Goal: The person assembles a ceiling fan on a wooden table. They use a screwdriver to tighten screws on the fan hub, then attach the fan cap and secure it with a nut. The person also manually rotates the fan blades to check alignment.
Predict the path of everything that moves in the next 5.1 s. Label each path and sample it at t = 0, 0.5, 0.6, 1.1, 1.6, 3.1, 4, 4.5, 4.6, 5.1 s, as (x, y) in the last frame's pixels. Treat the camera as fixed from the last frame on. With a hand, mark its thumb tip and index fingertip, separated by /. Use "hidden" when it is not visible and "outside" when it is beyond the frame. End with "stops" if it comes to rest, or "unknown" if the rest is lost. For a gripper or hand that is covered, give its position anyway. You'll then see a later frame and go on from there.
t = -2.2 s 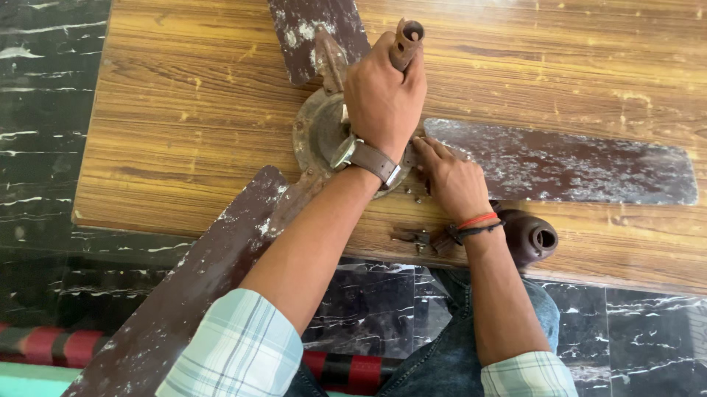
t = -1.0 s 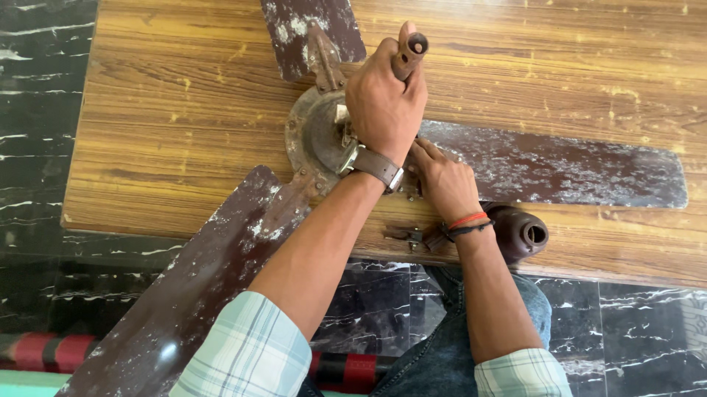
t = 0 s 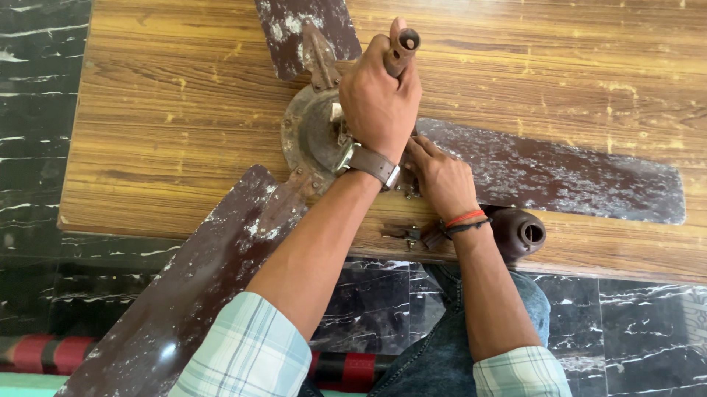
left hand: (411, 46)/(398, 67) (416, 38)/(402, 71) (417, 41)/(402, 69) (413, 49)/(399, 68) (422, 46)/(404, 75) (417, 46)/(397, 76) (427, 63)/(409, 80) (431, 61)/(412, 78) (428, 56)/(408, 79) (425, 53)/(406, 77)
right hand: (411, 163)/(408, 140) (407, 164)/(409, 141) (409, 163)/(410, 138) (406, 182)/(413, 189) (406, 186)/(416, 192) (405, 163)/(403, 158) (404, 163)/(411, 163) (403, 158)/(412, 147) (406, 160)/(412, 151) (408, 165)/(409, 162)

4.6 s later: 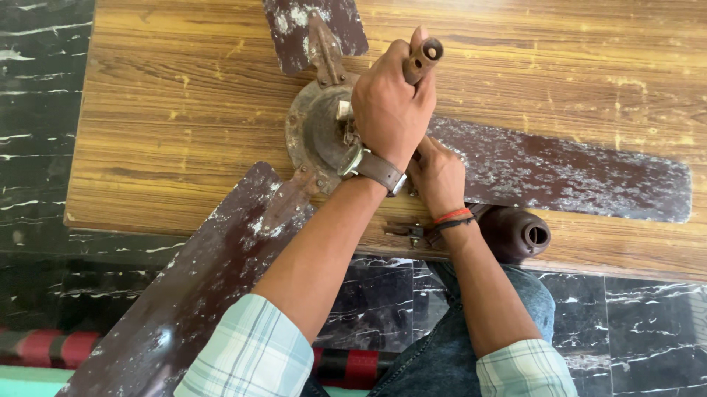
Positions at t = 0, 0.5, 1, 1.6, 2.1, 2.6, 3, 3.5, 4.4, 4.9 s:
left hand: (432, 51)/(411, 74) (430, 47)/(409, 72) (441, 57)/(415, 75) stops
right hand: (408, 157)/(415, 148) (410, 162)/(412, 159) (405, 160)/(408, 154) (405, 158)/(412, 156) (410, 162)/(409, 162) (411, 162)/(414, 156) stops

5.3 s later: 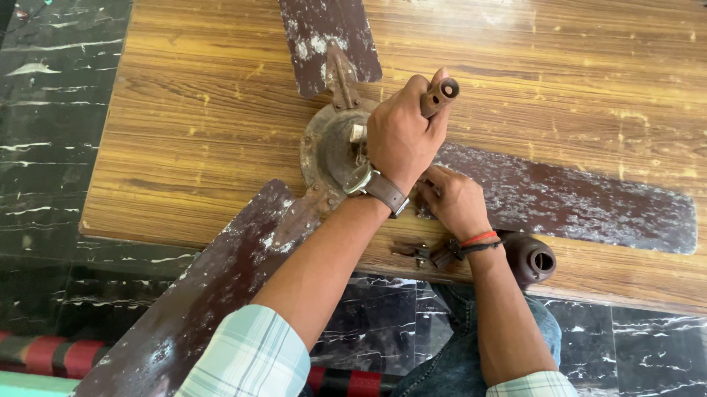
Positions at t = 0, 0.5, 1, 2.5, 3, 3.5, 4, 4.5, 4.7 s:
right hand: (424, 186)/(422, 177) (420, 188)/(422, 180) (422, 188)/(422, 178) (417, 186)/(420, 178) (418, 187)/(418, 178) (416, 187)/(422, 180) (416, 184)/(424, 178) (430, 168)/(430, 165) (470, 148)/(460, 145)

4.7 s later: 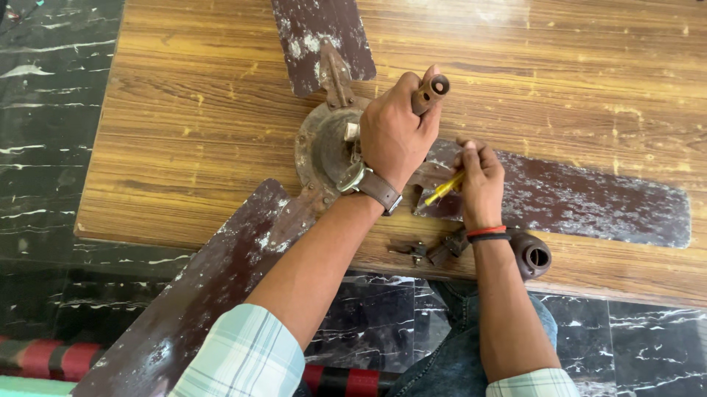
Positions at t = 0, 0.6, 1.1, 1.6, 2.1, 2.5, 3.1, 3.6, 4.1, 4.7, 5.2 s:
yellow screwdriver: (444, 189) (448, 155) (437, 160) (434, 163) (432, 167) stops
right hand: (467, 145)/(456, 143) (456, 150)/(467, 130) (440, 159)/(450, 138) (442, 163)/(445, 138) (439, 168)/(442, 147) (438, 168)/(442, 150) (442, 165)/(447, 138) (436, 168)/(447, 136) (435, 170)/(442, 145) (443, 167)/(448, 138) (432, 168)/(444, 144)

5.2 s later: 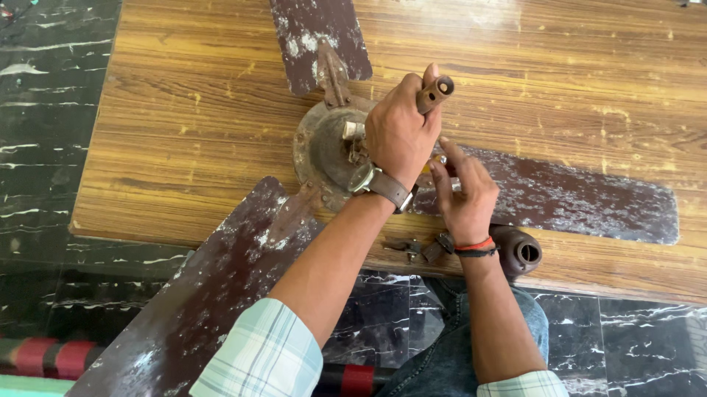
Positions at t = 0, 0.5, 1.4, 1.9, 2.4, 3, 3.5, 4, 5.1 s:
yellow screwdriver: (432, 164) (432, 160) (436, 160) (434, 166) (434, 163) (431, 169) (437, 169) (429, 170) (414, 208)
right hand: (431, 163)/(443, 139) (434, 161)/(439, 145) (431, 170)/(436, 137) (425, 173)/(430, 153) (424, 165)/(431, 150) (422, 174)/(431, 158) (426, 167)/(440, 162) (420, 172)/(427, 163) (420, 209)/(416, 205)

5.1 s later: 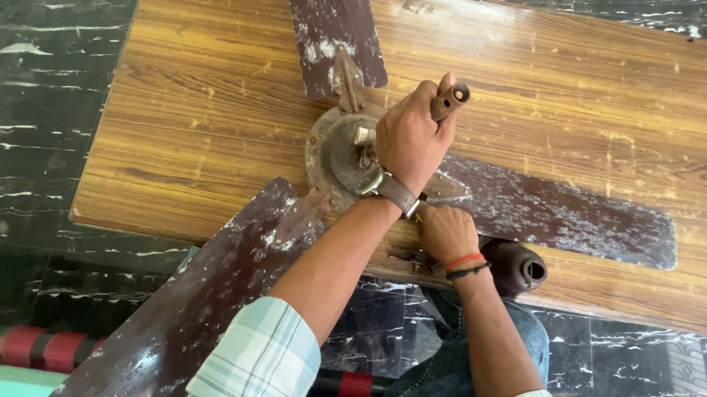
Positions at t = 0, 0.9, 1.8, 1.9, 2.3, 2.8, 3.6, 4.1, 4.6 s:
yellow screwdriver: (419, 217) (445, 179) hidden hidden hidden hidden hidden hidden hidden
left hand: (459, 88)/(438, 112) (461, 90)/(438, 113) (465, 96)/(440, 114) (464, 96)/(439, 113) (464, 97)/(440, 113) (465, 95)/(439, 113) (463, 98)/(437, 111) stops
right hand: (426, 219)/(421, 215) (432, 182)/(437, 174) (424, 174)/(429, 170) (424, 174)/(430, 167) stops

